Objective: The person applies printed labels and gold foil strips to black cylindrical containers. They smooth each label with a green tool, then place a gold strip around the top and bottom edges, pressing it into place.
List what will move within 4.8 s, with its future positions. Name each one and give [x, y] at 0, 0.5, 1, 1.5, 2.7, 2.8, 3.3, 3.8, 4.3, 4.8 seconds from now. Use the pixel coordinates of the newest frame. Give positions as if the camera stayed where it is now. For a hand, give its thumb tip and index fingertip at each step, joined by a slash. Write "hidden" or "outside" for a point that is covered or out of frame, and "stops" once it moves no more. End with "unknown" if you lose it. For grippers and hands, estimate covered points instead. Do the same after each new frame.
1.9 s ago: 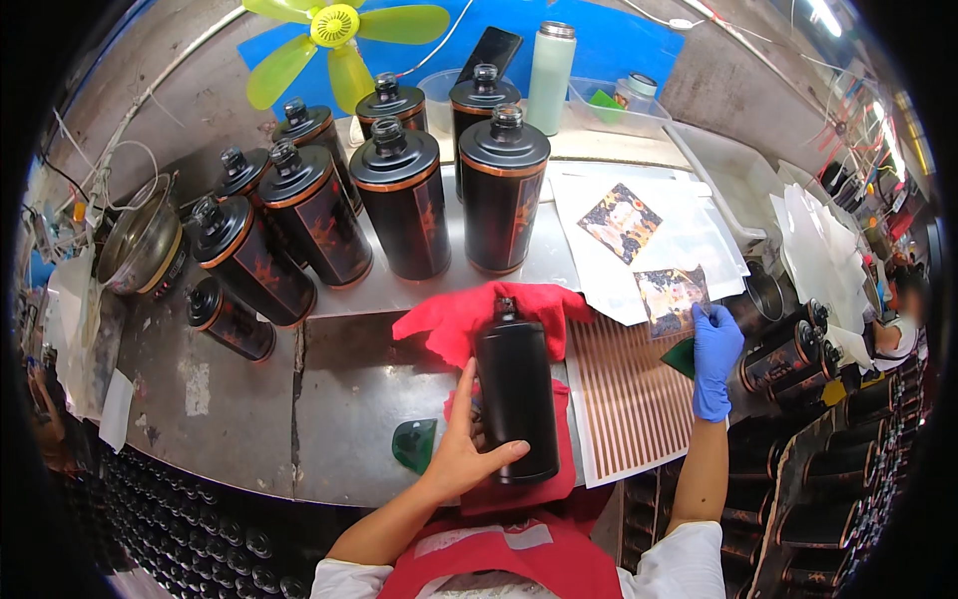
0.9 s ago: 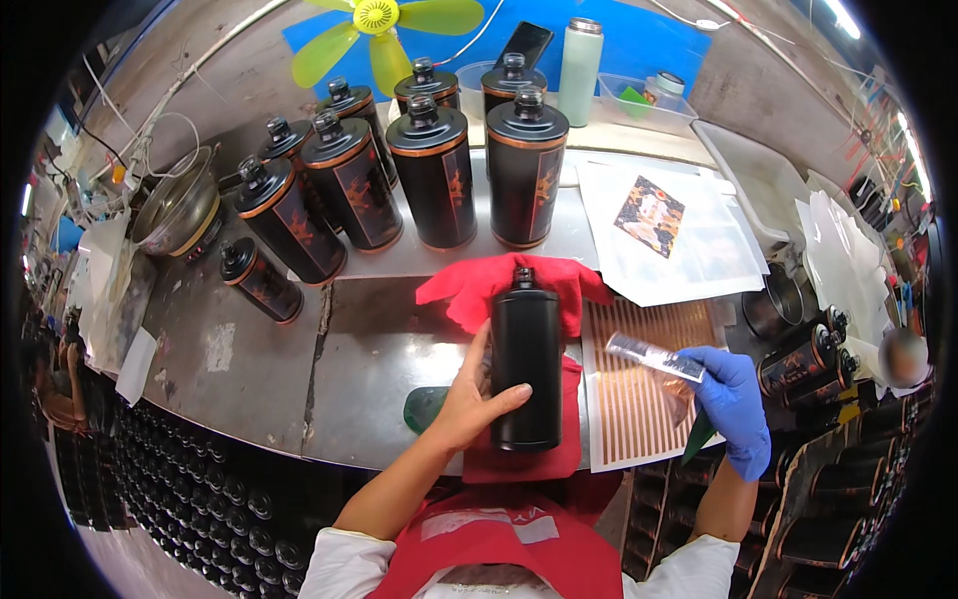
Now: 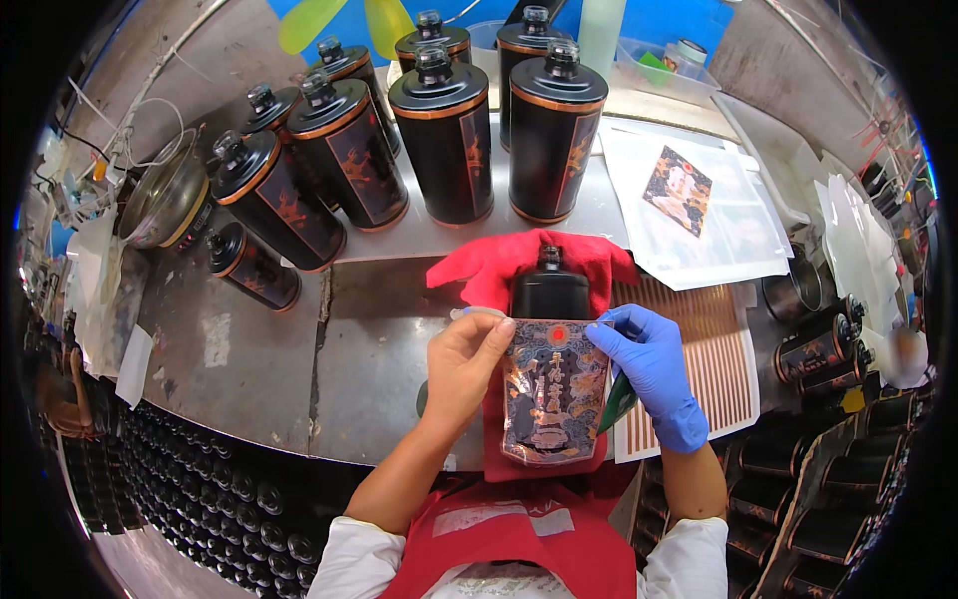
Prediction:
ornate printed label: [554, 389] [549, 360] stops
green plastic squeegee: [618, 401] [612, 370] [617, 376] [615, 461] [612, 464] [613, 464] [630, 450] [608, 374] [617, 383] [615, 476]
left hand: [508, 325]/[512, 326] [505, 302]/[507, 304] [494, 320]/[485, 289] [529, 369]/[514, 300] [549, 366]/[543, 295] [551, 372]/[538, 294] [561, 431]/[506, 327] [544, 311]/[514, 283] [562, 391]/[508, 307] [529, 352]/[522, 315]
right hand: [592, 330]/[592, 328] [588, 299]/[591, 303] [598, 311]/[593, 311] [583, 412]/[586, 410] [584, 411]/[589, 412] [584, 412]/[589, 414] [595, 399]/[595, 397] [579, 310]/[586, 312] [588, 324]/[583, 319] [602, 403]/[604, 358]

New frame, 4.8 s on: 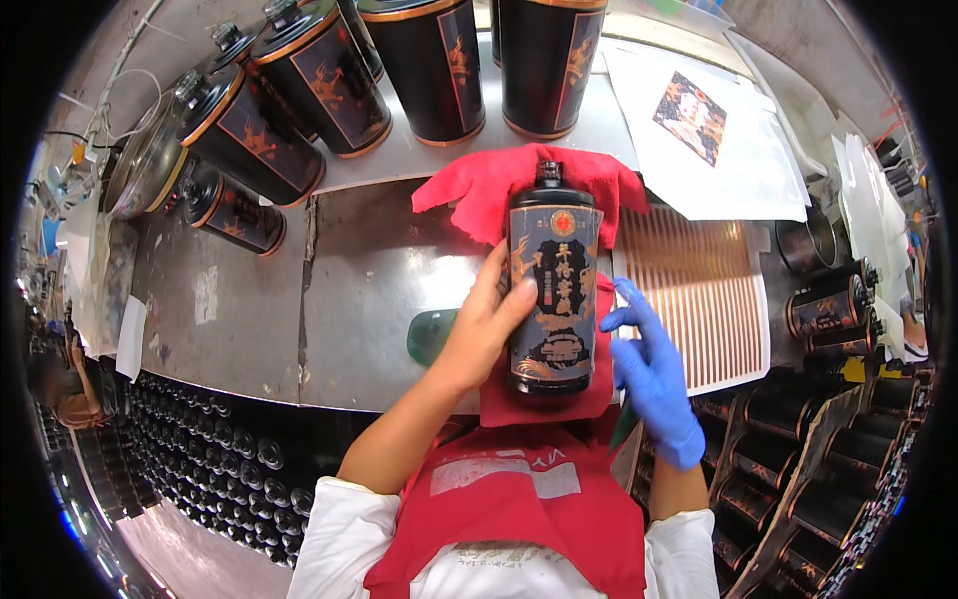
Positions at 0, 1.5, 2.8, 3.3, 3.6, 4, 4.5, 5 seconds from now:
green plastic squeegee: [623, 425] hidden [570, 198] [547, 425] [601, 259] [626, 282] [616, 311] [616, 323]
green plastic squeegee: [431, 337] [431, 337] [438, 340] [425, 329] [519, 247] [479, 269] [484, 299] [493, 327]
left hand: [529, 281]/[521, 241] [504, 238]/[516, 228] [442, 334]/[421, 302] [434, 312]/[425, 290] [537, 222]/[520, 207] [480, 247]/[467, 236] [478, 276]/[467, 263] [491, 308]/[478, 292]
right hand: [610, 342]/[613, 291] [605, 304]/[609, 225] [577, 224]/[572, 189] [564, 431]/[560, 412] [605, 243]/[619, 207] [632, 262]/[637, 243] [626, 290]/[632, 271] [619, 310]/[628, 285]

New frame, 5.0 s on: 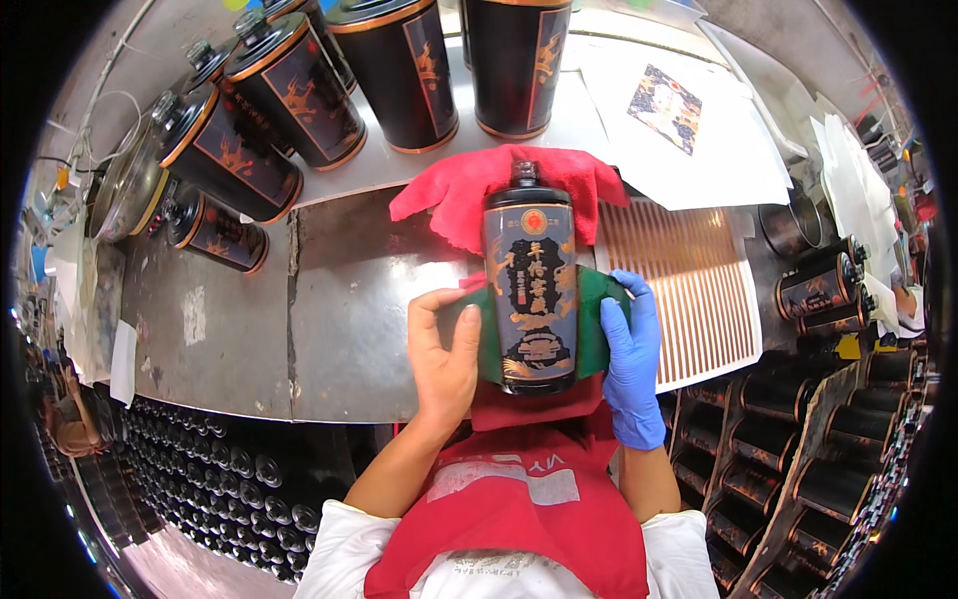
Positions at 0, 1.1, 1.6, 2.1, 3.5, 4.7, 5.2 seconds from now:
ornate printed label: [533, 294] [514, 294] [520, 293] [536, 292] [548, 292] [557, 291] [533, 291]
green plastic squeegee: [599, 317] [581, 178] [566, 330] [572, 354] [554, 151] [525, 439] [736, 397]
green plastic squeegee: [474, 329] [408, 355] stops
left hand: [471, 311]/[458, 296] [507, 378]/[460, 296] [503, 372]/[467, 300] [512, 381]/[470, 315] [514, 391]/[526, 376] [530, 394]/[485, 351] [522, 379]/[478, 287]
right hand: [600, 304]/[609, 279] [574, 188]/[581, 173] [575, 344]/[582, 320] [565, 361]/[573, 344] [562, 170]/[556, 131] [572, 442]/[546, 432] [756, 360]/[750, 370]

